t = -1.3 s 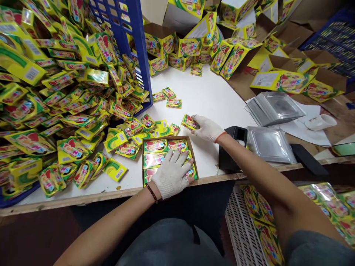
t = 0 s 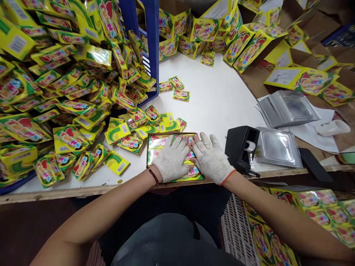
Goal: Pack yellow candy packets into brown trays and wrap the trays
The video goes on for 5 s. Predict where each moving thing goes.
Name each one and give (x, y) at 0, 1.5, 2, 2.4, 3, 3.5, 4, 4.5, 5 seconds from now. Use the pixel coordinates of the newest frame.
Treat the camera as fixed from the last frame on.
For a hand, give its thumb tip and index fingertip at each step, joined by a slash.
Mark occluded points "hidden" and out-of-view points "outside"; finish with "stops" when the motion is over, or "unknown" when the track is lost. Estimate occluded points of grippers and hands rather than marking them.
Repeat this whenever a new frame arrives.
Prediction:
yellow candy packet: (171, 126) (173, 118) (157, 145) (159, 144) (155, 144) hidden hidden hidden hidden
yellow candy packet: (118, 133) (158, 162) (155, 160) (162, 157) (157, 160) hidden hidden hidden hidden
yellow candy packet: (131, 143) (131, 143) (131, 143) (129, 148) (127, 144) (157, 137) (161, 141) (157, 142) (157, 142)
left hand: (193, 166)/(191, 145) (160, 176)/(166, 169) (152, 142)/(156, 135) (126, 150)/(125, 143) (139, 148)/(124, 133) (147, 136)/(145, 124) (161, 151)/(161, 142) unknown
right hand: (192, 157)/(191, 143) (181, 120)/(181, 118) (172, 146)/(161, 142) (167, 150)/(160, 149) (161, 161)/(156, 141) (163, 135)/(158, 129) (162, 140)/(158, 141) (175, 145)/(176, 126) (150, 160)/(151, 139)

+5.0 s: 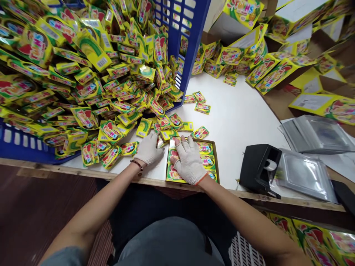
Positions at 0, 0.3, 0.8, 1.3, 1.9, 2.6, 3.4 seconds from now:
yellow candy packet: (200, 133) (200, 133) (200, 133) (200, 133) (200, 133) (203, 131) (225, 129)
yellow candy packet: (158, 141) (154, 141) (210, 165) (201, 173) stops
yellow candy packet: (129, 149) (129, 149) (129, 149) (130, 149) (213, 153) (203, 157) (203, 157)
left hand: (161, 145)/(161, 138) (151, 149)/(151, 136) (189, 169)/(193, 151) (128, 158)/(135, 146) (210, 162)/(215, 145) (211, 178)/(216, 167) (194, 155)/(193, 141)
right hand: (171, 157)/(174, 139) (185, 149)/(185, 133) (209, 155)/(210, 162) (201, 168)/(197, 163) (227, 158)/(227, 147) (202, 133)/(202, 129) (214, 137)/(216, 126)

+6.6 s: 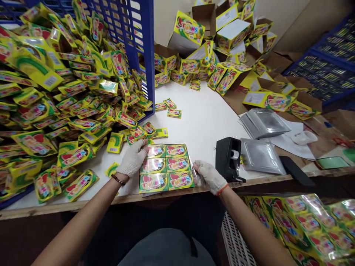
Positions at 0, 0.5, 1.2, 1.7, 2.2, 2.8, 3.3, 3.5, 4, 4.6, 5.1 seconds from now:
clear plastic cover: (166, 168) (166, 169) (166, 168) (168, 166) (171, 162) (171, 162) (171, 162) (171, 162) (171, 162) (171, 162) (169, 164)
left hand: (149, 147)/(149, 141) (146, 147)/(145, 148) (149, 143)/(146, 152) (183, 158)/(185, 150) (194, 171)/(193, 150) (193, 169)/(192, 149) (194, 170)/(192, 150) (194, 173)/(192, 150) (191, 162)/(193, 151) (189, 161)/(193, 151) (167, 162)/(170, 150)
right hand: (190, 165)/(195, 171) (189, 165)/(194, 170) (182, 144)/(184, 148) (186, 150)/(182, 146) (211, 183)/(207, 181) (247, 176)/(245, 181) (237, 188)/(239, 196) (228, 187)/(230, 196) (192, 162)/(197, 165) (192, 166)/(187, 159) (180, 188)/(175, 172)

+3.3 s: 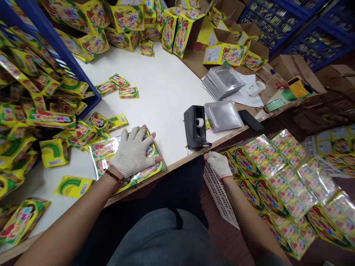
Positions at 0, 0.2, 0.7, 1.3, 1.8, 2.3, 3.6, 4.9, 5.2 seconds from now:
brown tray filled with candy packets: (126, 160) (126, 160) (126, 160) (126, 160) (128, 164) (139, 145) (137, 139) (136, 139) (143, 139)
clear plastic cover: (126, 160) (126, 160) (126, 160) (126, 160) (125, 164) (136, 146) (136, 140) (135, 139) (141, 140)
left hand: (160, 157)/(154, 136) (161, 160)/(154, 137) (154, 150)/(155, 137) (152, 150)/(155, 137) (127, 160)/(128, 144) (147, 161)/(149, 159) (147, 164)/(148, 166) (146, 147)/(145, 144) (121, 149)/(124, 140)
right hand: (205, 157)/(208, 162) (195, 160)/(199, 167) (155, 150)/(163, 150) (157, 153)/(154, 146) (150, 181)/(140, 167) (162, 162)/(150, 150) (194, 161)/(195, 168) (164, 148)/(165, 153) (159, 132)/(165, 133)

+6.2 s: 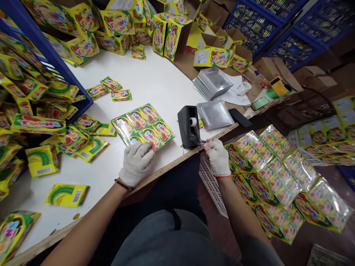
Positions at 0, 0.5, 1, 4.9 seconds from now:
left hand: (149, 155)/(154, 154) (150, 156)/(154, 154) (148, 159)/(154, 155) (155, 160)/(156, 159)
right hand: (204, 144)/(204, 149) (198, 147)/(200, 152) (186, 160)/(189, 165) (126, 91)/(123, 83)

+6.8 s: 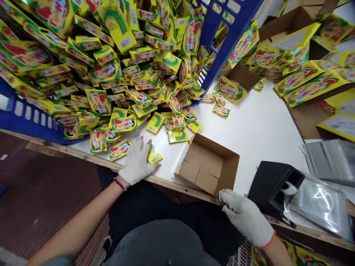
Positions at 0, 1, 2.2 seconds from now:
yellow candy packet with barcode: (154, 155) (185, 177) (187, 177)
yellow candy packet: (120, 149) (131, 149) (188, 161)
yellow candy packet: (177, 136) (177, 136) (164, 136)
left hand: (159, 162)/(154, 148) (135, 154)/(133, 144) (169, 142)/(169, 136)
right hand: (225, 205)/(216, 202) (187, 174)/(185, 173) (190, 156)/(189, 158)

